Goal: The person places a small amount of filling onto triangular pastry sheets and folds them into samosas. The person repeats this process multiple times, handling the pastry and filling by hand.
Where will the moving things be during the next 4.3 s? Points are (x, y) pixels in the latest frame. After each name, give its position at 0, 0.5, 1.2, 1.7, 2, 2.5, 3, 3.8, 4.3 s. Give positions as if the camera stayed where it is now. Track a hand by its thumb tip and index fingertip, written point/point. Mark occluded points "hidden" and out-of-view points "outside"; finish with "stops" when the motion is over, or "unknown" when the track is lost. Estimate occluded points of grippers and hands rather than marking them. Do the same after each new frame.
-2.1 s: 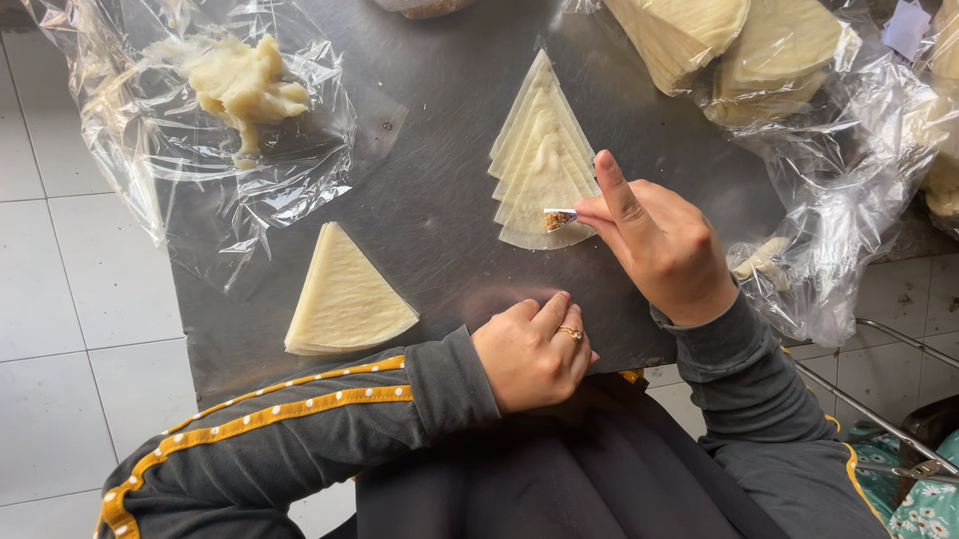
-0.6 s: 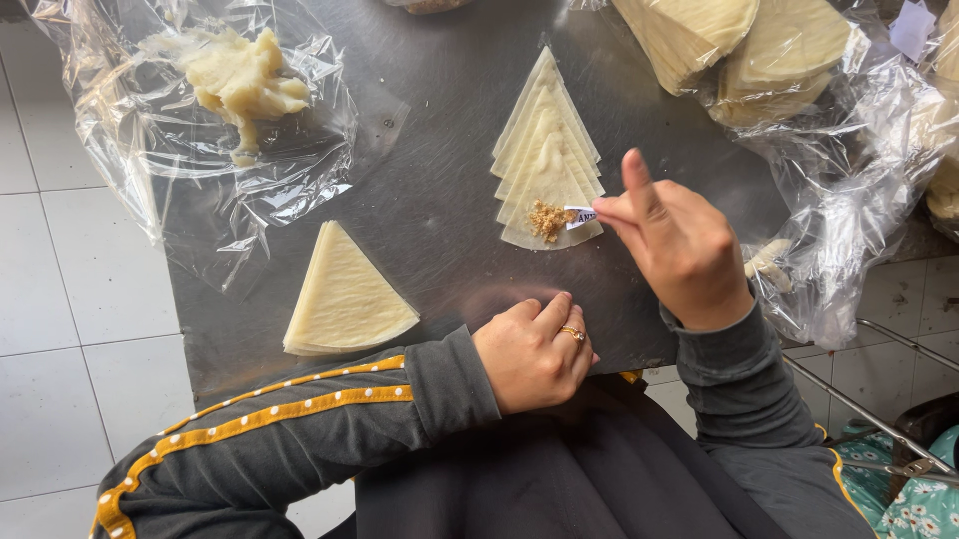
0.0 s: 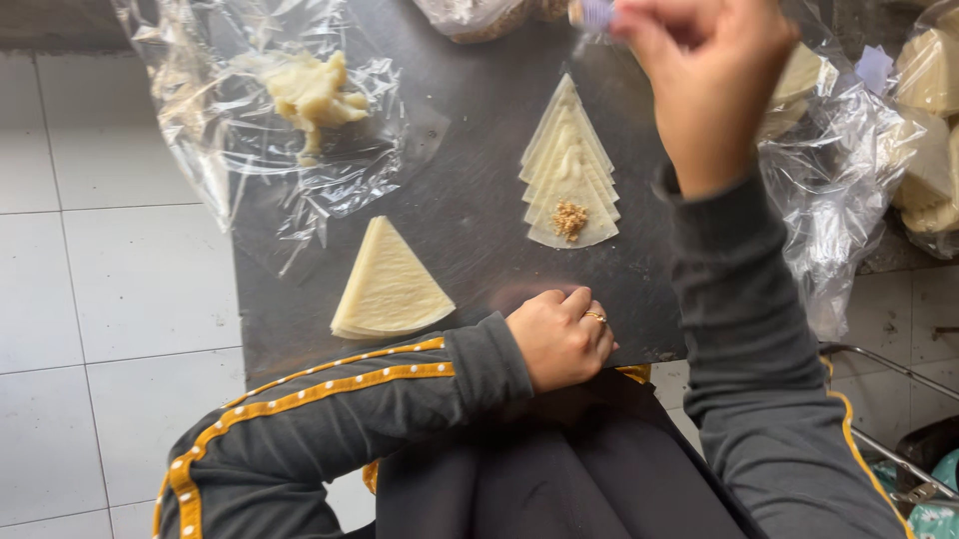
small white folded paper scoop: (596, 13) (631, 82) (672, 162) stops
left hand: (610, 342)/(592, 322) (613, 337)/(595, 325) (542, 220)/(540, 223) (538, 239)/(541, 228) (538, 238)/(538, 229) (537, 236)/(530, 233) stops
right hand: (625, 23)/(648, 11) outside (617, 214)/(590, 163) (615, 215)/(583, 171) (571, 256)/(583, 169) (561, 249)/(570, 174) (561, 238)/(570, 180) (570, 242)/(584, 175) (566, 239)/(571, 185)

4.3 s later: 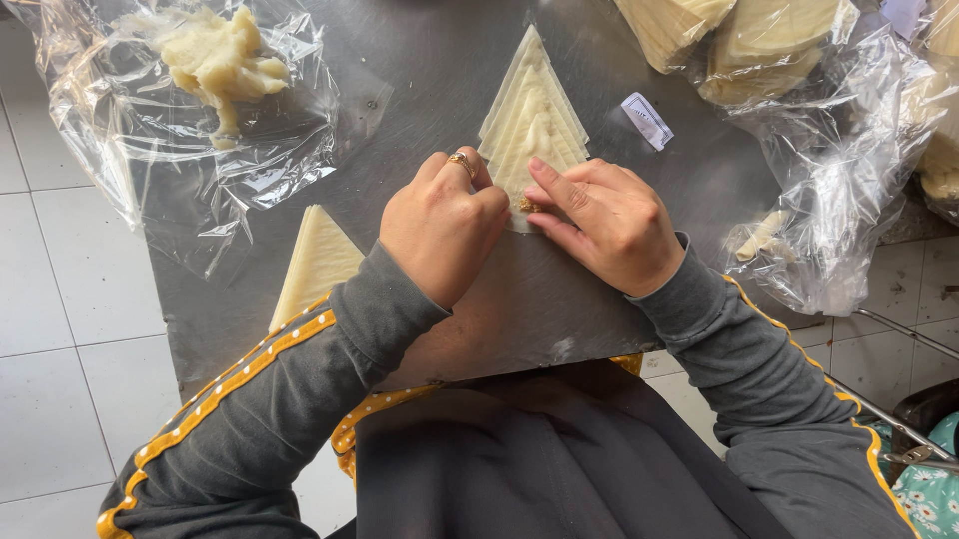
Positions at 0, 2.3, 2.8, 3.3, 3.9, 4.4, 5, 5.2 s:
left hand: (501, 211)/(487, 214) (496, 190)/(501, 183) (514, 228)/(509, 199) (503, 224)/(497, 204) stops

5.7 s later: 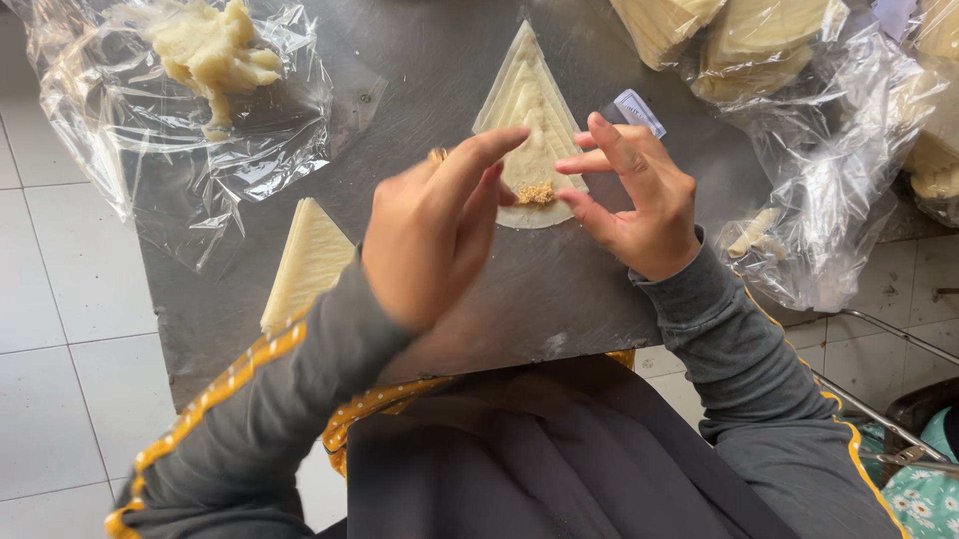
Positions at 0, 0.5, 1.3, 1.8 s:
left hand: (497, 178)/(513, 146) (525, 332)/(521, 308) (460, 301)/(445, 297) (490, 199)/(454, 194)
right hand: (556, 197)/(596, 113) (567, 184)/(616, 118) (548, 180)/(588, 134) (564, 199)/(596, 120)

